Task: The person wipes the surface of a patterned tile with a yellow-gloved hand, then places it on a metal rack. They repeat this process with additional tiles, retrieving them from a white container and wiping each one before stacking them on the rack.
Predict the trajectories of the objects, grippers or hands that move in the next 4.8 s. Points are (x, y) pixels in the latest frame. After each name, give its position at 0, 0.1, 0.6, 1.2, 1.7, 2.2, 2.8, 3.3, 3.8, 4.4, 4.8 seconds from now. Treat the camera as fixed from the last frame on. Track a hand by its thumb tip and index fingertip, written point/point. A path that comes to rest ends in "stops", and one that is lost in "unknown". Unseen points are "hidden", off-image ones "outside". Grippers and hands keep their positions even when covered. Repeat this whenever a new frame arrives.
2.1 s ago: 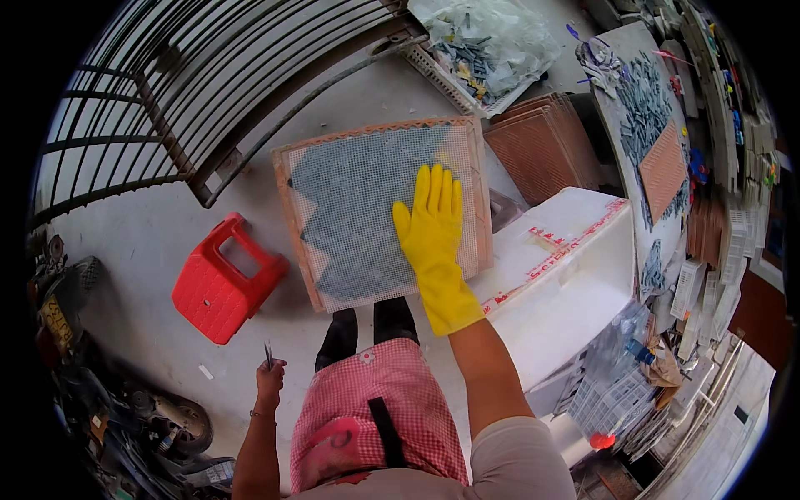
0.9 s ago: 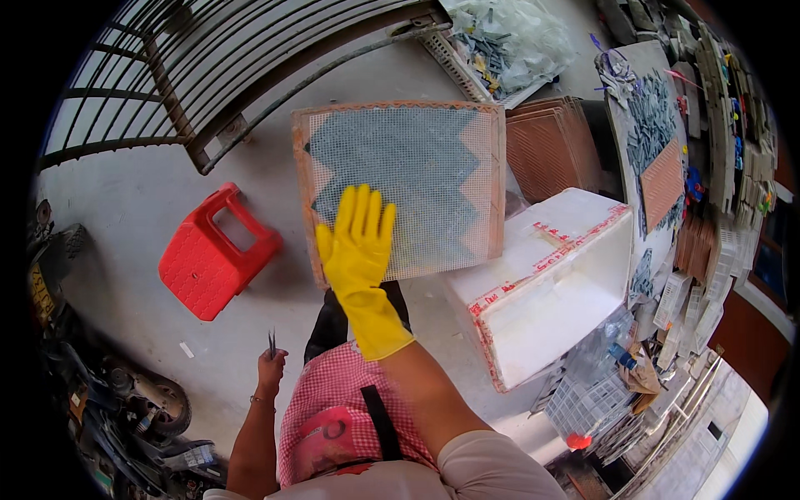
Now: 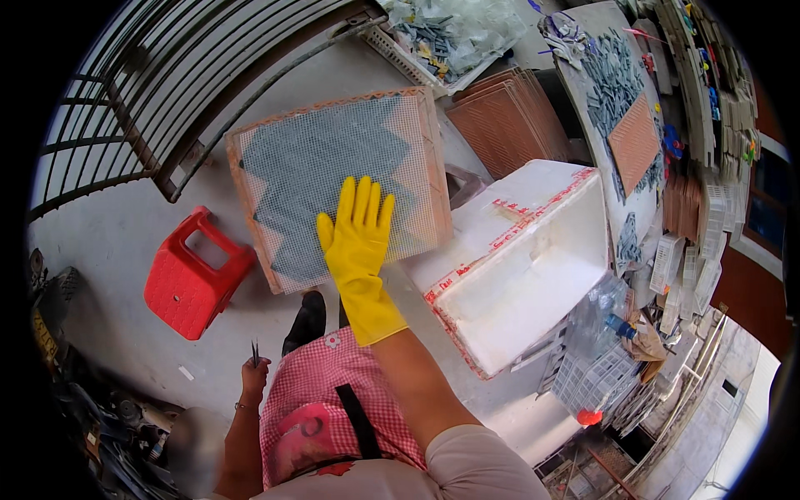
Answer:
right hand: (331, 217)/(360, 184) (310, 246)/(314, 204) (330, 273)/(344, 236) (312, 257)/(305, 230) (269, 219)/(289, 218) (292, 165)/(306, 158) (296, 243)/(301, 190) (329, 204)/(353, 157) (276, 160)/(281, 122) (285, 152)/(304, 117) (346, 142)/(374, 108)

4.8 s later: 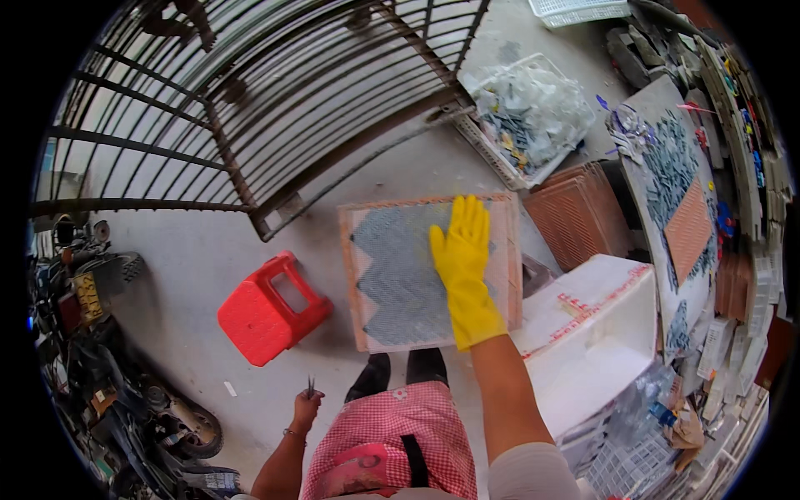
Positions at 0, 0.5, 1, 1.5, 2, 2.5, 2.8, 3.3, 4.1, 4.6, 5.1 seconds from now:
orange tray of grey tiles covered with mesh: (430, 270) (430, 270) (430, 270) (430, 270) (430, 270) (430, 270) (430, 270) (430, 270) (428, 272) (448, 282) (488, 337)
metal tweezers: (310, 387) (301, 378) (305, 375) (321, 305) (324, 308) (320, 304) (324, 306) (335, 306) hidden hidden hidden
left hand: (320, 393)/(324, 396) (310, 387)/(314, 389) (312, 385)/(314, 387) (329, 304)/(334, 303) (334, 307)/(335, 299) (330, 306)/(332, 299) (334, 309)/(336, 303) (342, 305)/(346, 304) (354, 290)/(354, 294) (385, 284)/(398, 289) (383, 354)/(404, 327)
right hand: (440, 233)/(466, 206) (418, 251)/(427, 216) (393, 321)/(416, 291) (449, 337)/(483, 321) (446, 308)/(470, 283) (454, 276)/(473, 251) (443, 250)/(462, 224) (444, 231)/(471, 212) (489, 393)/(501, 380) (521, 403)/(525, 386) (582, 390)/(587, 373)

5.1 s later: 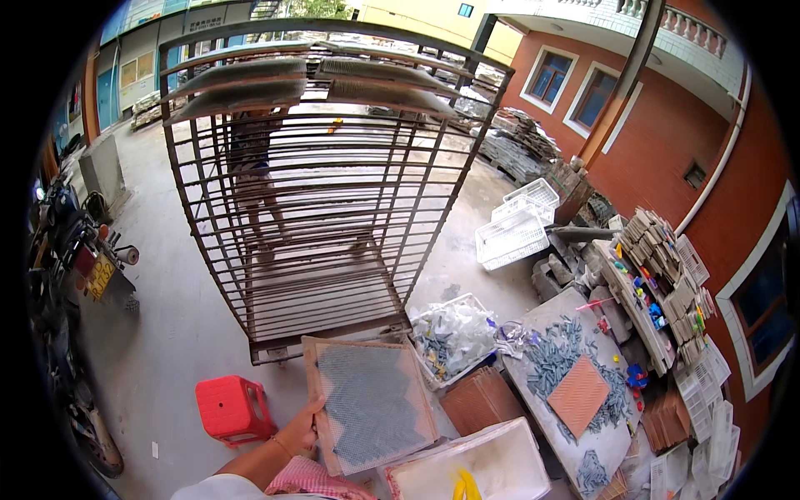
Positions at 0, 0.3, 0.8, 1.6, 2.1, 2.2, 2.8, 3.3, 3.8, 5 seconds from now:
orange tray of grey tiles covered with mesh: (371, 401) (341, 353) (251, 234) (237, 154) (237, 133) (237, 131) hidden hidden hidden hidden
metal tweezers: hidden hidden hidden hidden hidden hidden hidden (402, 484) (436, 481) outside
left hand: (322, 398)/(334, 398) (273, 371)/(295, 359) (198, 290)/(214, 308) (219, 176)/(235, 188) (225, 130)/(233, 134) (228, 125)/(231, 135) (273, 212)/(295, 220) (400, 487)/(391, 488) (436, 483)/(429, 485) outside
right hand: (457, 489)/(463, 481) (474, 488)/(482, 480) (472, 462)/(481, 452) (457, 441)/(466, 431) (446, 441)/(452, 435) (444, 436)/(449, 431) (437, 483)/(446, 478) outside outside (439, 497)/(438, 494)

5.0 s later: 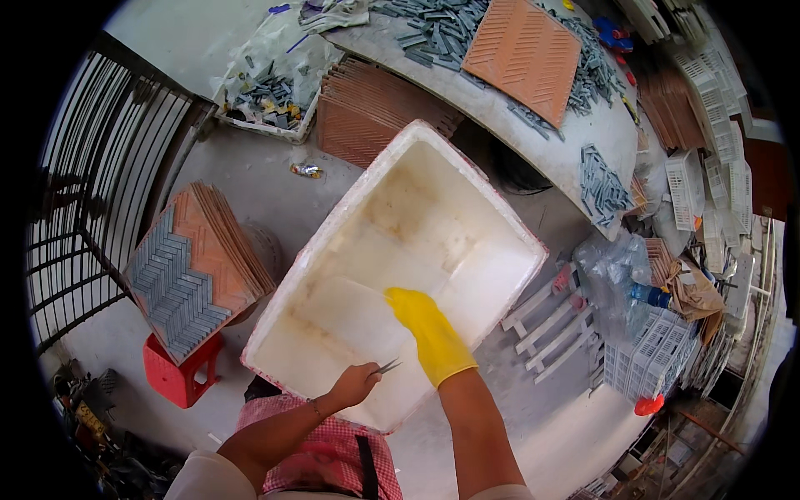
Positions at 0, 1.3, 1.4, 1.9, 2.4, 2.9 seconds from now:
metal tweezers: (385, 367) (209, 416) (219, 424) (238, 422) stops
white mesh sheet: (369, 312) (179, 315) (180, 311) (186, 292) (181, 293) (176, 293)
left hand: (377, 377)/(371, 378) (212, 423)/(219, 428) (222, 432)/(229, 436) (241, 431)/(247, 436) stops
right hand: (385, 300)/(384, 292) (188, 298)/(197, 299) (190, 287)/(198, 291) (200, 263)/(203, 274) (196, 263)/(196, 274) (187, 261)/(198, 268)

